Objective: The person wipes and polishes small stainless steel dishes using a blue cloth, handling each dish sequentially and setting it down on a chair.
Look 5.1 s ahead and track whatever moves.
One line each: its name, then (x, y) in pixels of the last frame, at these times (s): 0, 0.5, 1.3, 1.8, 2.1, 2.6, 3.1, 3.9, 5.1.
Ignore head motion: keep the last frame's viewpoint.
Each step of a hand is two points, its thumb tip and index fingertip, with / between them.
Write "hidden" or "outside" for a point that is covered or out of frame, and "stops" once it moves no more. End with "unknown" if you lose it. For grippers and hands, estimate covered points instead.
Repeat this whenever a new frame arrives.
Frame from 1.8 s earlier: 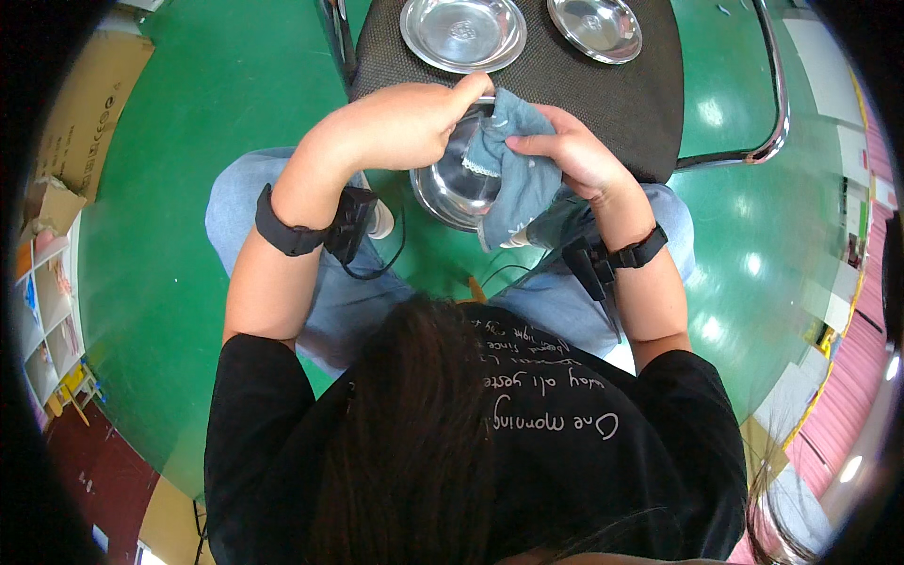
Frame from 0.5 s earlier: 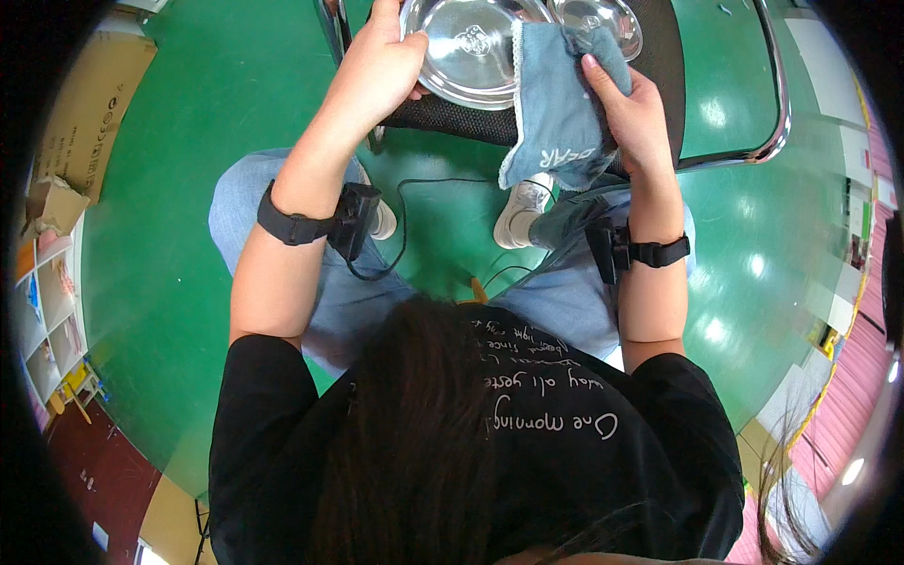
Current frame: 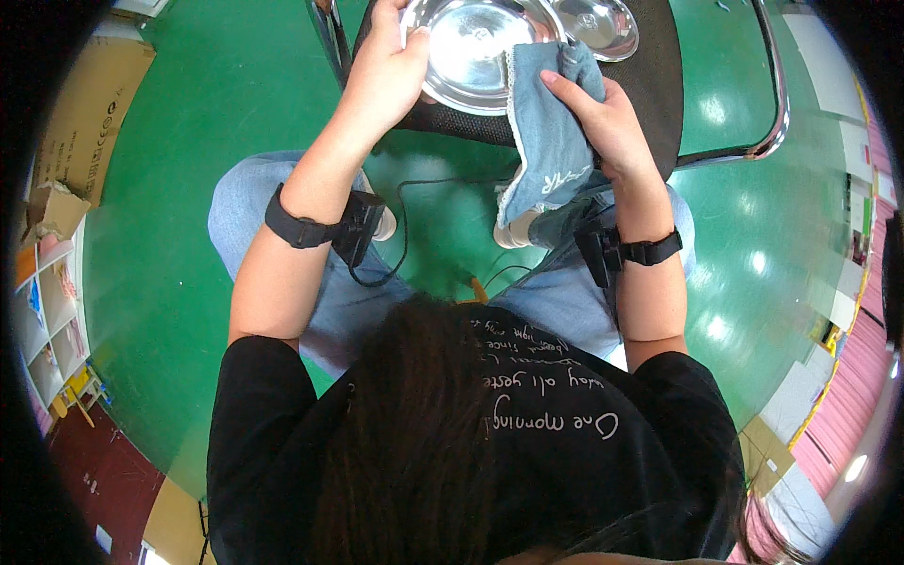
blue cloth with white lettering: (552, 124) (558, 106) (550, 97) (549, 98) (530, 101) (510, 108) stops
small stainless steel dish: (483, 45) (581, 14) (595, 20) (599, 20) stops
left hand: (421, 31)/(417, 0) (449, 39)/(440, 9) (431, 58)/(400, 62) (439, 44)/(402, 52) (434, 33)/(403, 44) (420, 22)/(395, 37) (407, 25)/(393, 16) (407, 1)/outside (422, 21)/outside
right hand: (545, 76)/(540, 85) (613, 58)/(600, 61) (607, 51)/(593, 52) (606, 59)/(587, 55) (565, 53)/(548, 54) (528, 68)/(539, 49) (530, 72)/(542, 47) (534, 99)/(558, 72) (545, 134)/(573, 126)

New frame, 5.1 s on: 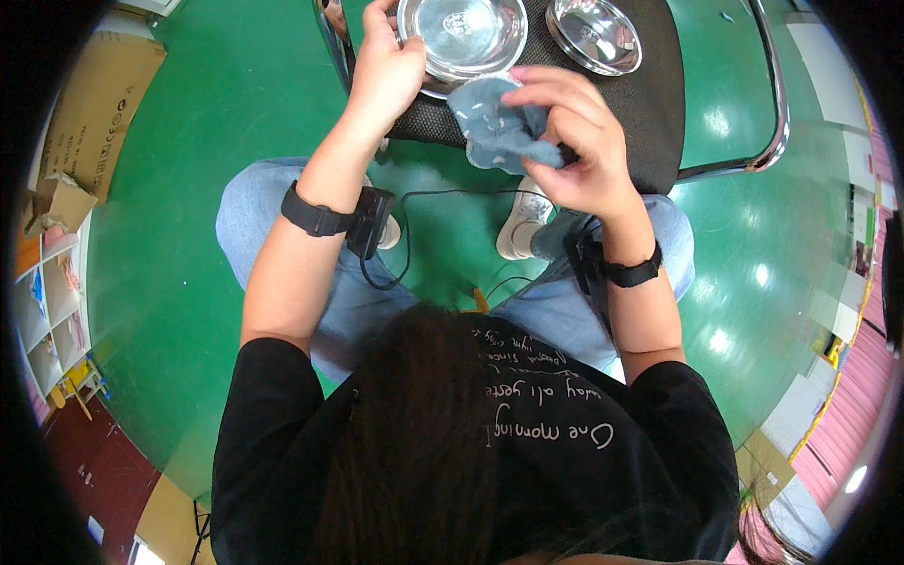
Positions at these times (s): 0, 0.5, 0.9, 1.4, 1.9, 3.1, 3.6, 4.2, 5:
blue cloth with white lettering: (501, 124) (490, 162) (548, 141) (541, 145) (535, 131) (517, 151) (504, 134) (514, 120) (537, 104)
small stainless steel dish: (460, 25) (498, 43) (524, 88) (536, 114) (523, 97) (535, 99) (505, 103) (490, 84) (505, 106)
left hand: (418, 35)/outside (447, 52)/(445, 9) (482, 98)/(500, 50) (494, 131)/(515, 83) (490, 111)/(503, 65) (502, 104)/(514, 51) (472, 60)/(485, 38) (450, 43)/(455, 24) (473, 68)/(485, 49)
right hand: (535, 149)/(562, 142) (524, 169)/(525, 148) (586, 85)/(613, 63) (574, 85)/(604, 63) (550, 92)/(574, 87) (518, 117)/(511, 89) (491, 135)/(476, 110) (514, 127)/(522, 125) (479, 154)/(477, 91)

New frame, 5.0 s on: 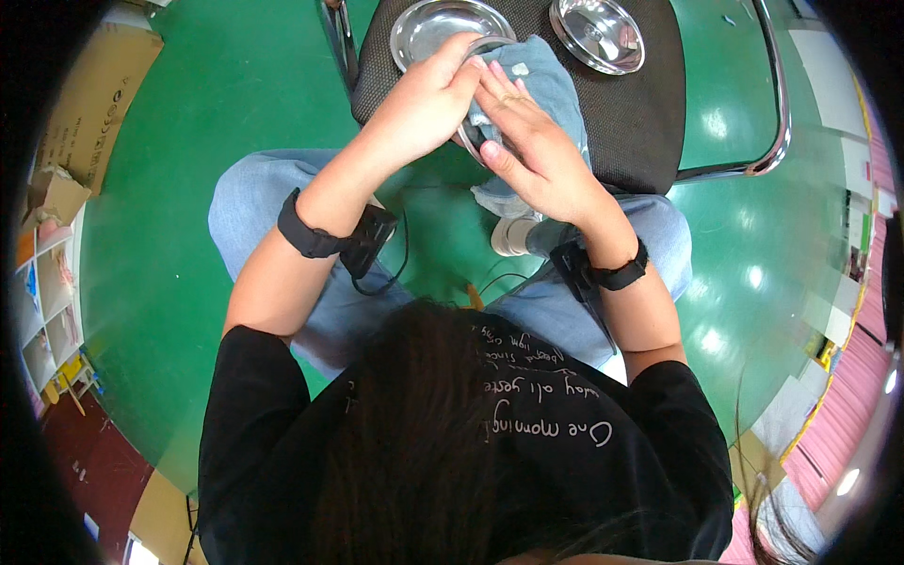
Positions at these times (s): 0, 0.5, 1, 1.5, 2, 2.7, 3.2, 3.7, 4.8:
blue cloth with white lettering: (540, 102) (504, 110) (525, 122) (534, 123) (528, 117) (523, 123) (499, 185) (525, 115) (505, 150)
small stainless steel dish: (506, 102) (496, 93) (520, 108) (525, 94) (526, 69) (518, 82) (475, 190) (528, 65) (483, 143)
left hand: (475, 63)/(487, 44) (471, 45)/(480, 34) (493, 64)/(503, 44) (500, 60)/(494, 36) (480, 57)/(476, 31) (476, 52)/(488, 27) (467, 148)/(472, 141) (482, 62)/(471, 29) (474, 107)/(486, 84)
right hand: (479, 151)/(478, 87) (528, 118)/(515, 104) (517, 102)/(560, 60) (563, 75)/(569, 66) (560, 81)/(568, 59) (556, 88)/(569, 65) (503, 154)/(507, 131) (569, 79)/(573, 65) (524, 111)/(533, 95)

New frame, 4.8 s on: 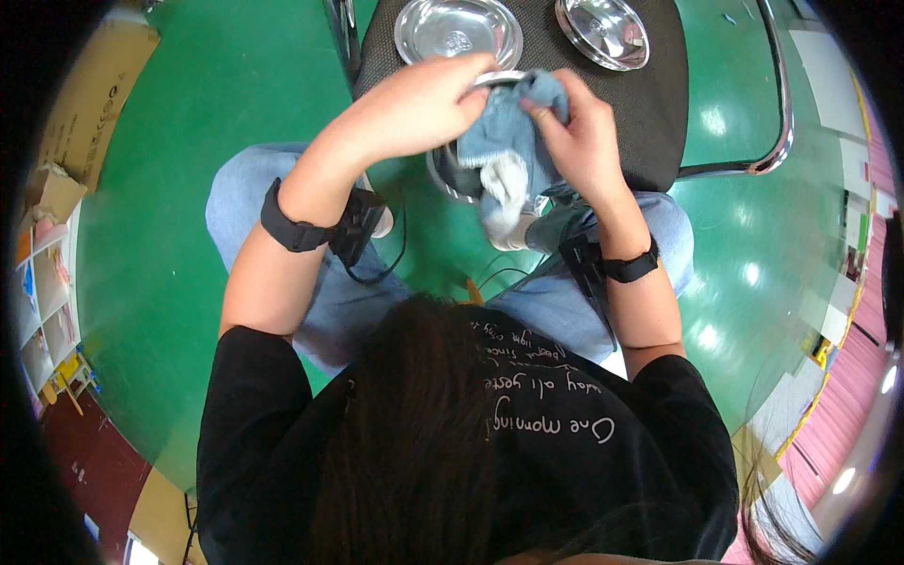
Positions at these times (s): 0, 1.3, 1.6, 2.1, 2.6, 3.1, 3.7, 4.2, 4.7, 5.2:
blue cloth with white lettering: (508, 144) (510, 142) (531, 109) (514, 137) (495, 172) (522, 126) (540, 127) (518, 141) (564, 128) (556, 125)
small stainless steel dish: (487, 137) (485, 133) (536, 58) (519, 110) (470, 169) (510, 109) (460, 8) (513, 41) (617, 29) (608, 27)
left hand: (479, 101)/(491, 77) (468, 107)/(483, 87) (500, 57)/(487, 20) (483, 85)/(502, 49) (464, 132)/(480, 112) (481, 69)/(488, 41) outside (487, 35)/(476, 30) (463, 46)/(440, 15) (419, 45)/(389, 35)
right hand: (528, 105)/(537, 89) (532, 116)/(533, 88) (581, 71)/(591, 62) (551, 91)/(563, 76) (516, 139)/(512, 111) (551, 78)/(564, 54) (576, 74)/(572, 91) (561, 73)/(536, 91) (641, 61)/(619, 63) (629, 53)/(612, 60)

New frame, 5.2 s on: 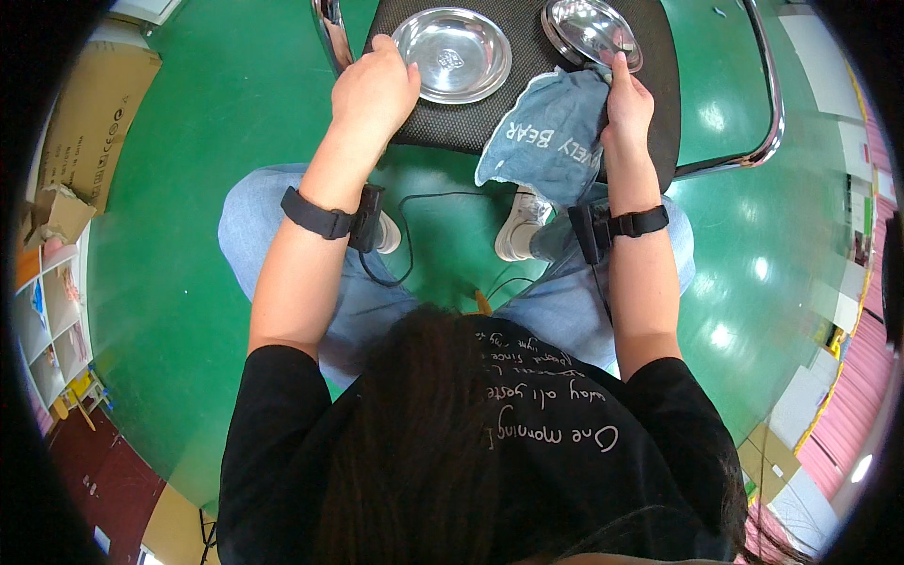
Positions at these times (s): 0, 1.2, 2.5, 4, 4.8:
blue cloth with white lettering: (551, 134) (564, 114) (551, 131) (521, 139) (525, 133)
small stainless steel dish: (449, 55) (486, 53) (543, 89) (499, 126) (524, 93)
left hand: (412, 65)/(382, 56) (455, 58)/(437, 26) (488, 103)/(500, 46) (484, 92)/(488, 59) (478, 84)/(489, 52)
right hand: (616, 56)/(602, 65) (609, 91)/(613, 53) (563, 80)/(630, 51) (527, 103)/(541, 93) (542, 85)/(550, 83)

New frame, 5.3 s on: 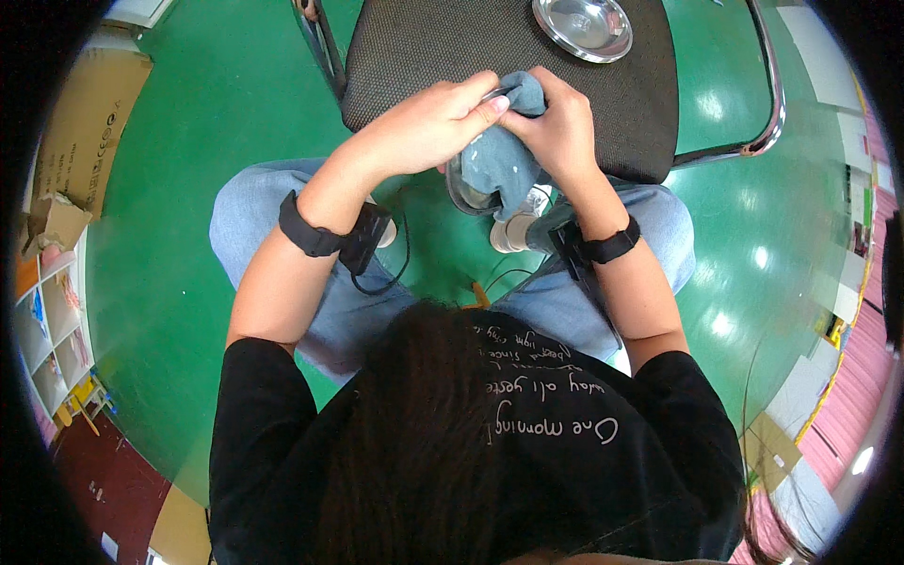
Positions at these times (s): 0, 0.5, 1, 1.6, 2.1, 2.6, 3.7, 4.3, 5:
blue cloth with white lettering: (501, 153) (488, 133) (509, 130) (486, 125) (510, 127) (513, 122) (490, 121) (536, 133) (545, 108)
small stainless steel dish: (492, 150) (463, 134) (478, 128) (470, 133) (485, 102) (505, 84) (494, 76) (531, 86) (500, 63)
left hand: (503, 107)/(487, 108) (478, 75)/(475, 79) (483, 73)/(491, 72) (479, 77)/(483, 75) (471, 49)/(474, 42) (465, 79)/(470, 39) (450, 58)/(446, 31) (506, 110)/(504, 77) (472, 72)/(447, 43)
right hand: (490, 113)/(519, 89) (471, 147)/(495, 57) (490, 109)/(515, 77) (464, 143)/(502, 66) (516, 82)/(538, 66) (529, 75)/(549, 62) (534, 72)/(541, 58) (603, 80)/(623, 37) (624, 69)/(542, 44)

